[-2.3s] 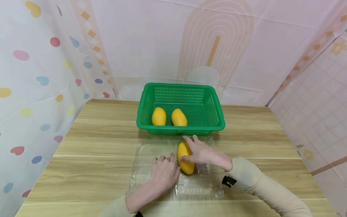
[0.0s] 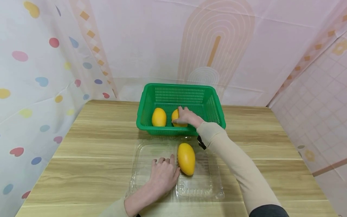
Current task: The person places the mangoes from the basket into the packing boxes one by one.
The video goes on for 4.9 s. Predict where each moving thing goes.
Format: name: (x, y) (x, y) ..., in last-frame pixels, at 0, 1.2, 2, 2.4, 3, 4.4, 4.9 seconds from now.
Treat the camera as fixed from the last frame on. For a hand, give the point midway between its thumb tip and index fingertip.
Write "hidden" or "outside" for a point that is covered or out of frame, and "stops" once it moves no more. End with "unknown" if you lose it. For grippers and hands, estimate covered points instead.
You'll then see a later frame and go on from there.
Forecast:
yellow mango: (179, 118) (180, 113) (191, 111) (195, 127) (200, 147) (202, 154) (203, 157)
right hand: (168, 114) (169, 107) (180, 104) (184, 120) (189, 140) (189, 147) (189, 149)

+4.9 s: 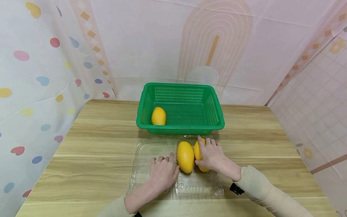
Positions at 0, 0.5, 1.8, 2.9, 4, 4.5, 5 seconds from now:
yellow mango: (159, 116) (159, 116) (159, 116) (158, 116) (159, 115) (161, 113) (163, 108)
right hand: (188, 148) (189, 140) (157, 108) (148, 109) (150, 113) (151, 110) (153, 105)

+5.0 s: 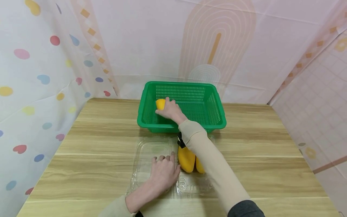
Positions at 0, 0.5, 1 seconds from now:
yellow mango: (164, 107) (168, 102) (171, 100)
right hand: (154, 104) (159, 99) (163, 99)

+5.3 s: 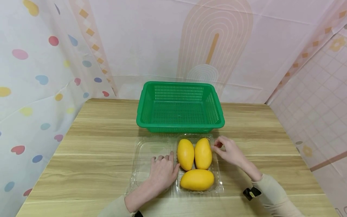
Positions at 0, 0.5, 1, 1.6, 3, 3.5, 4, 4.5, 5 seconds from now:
clear plastic clamshell box: (175, 165) (175, 165) (175, 165) (175, 165) (177, 163) (182, 162) (188, 162) (193, 161) (196, 162)

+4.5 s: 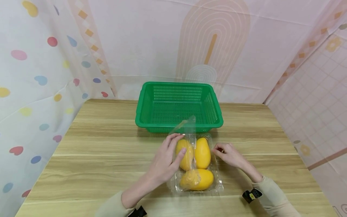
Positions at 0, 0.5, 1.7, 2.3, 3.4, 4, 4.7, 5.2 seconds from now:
left hand: (176, 141) (176, 151) (168, 150) stops
right hand: (204, 152) (207, 151) (201, 137) (201, 137) (203, 139) (209, 162) (213, 186) (212, 188)

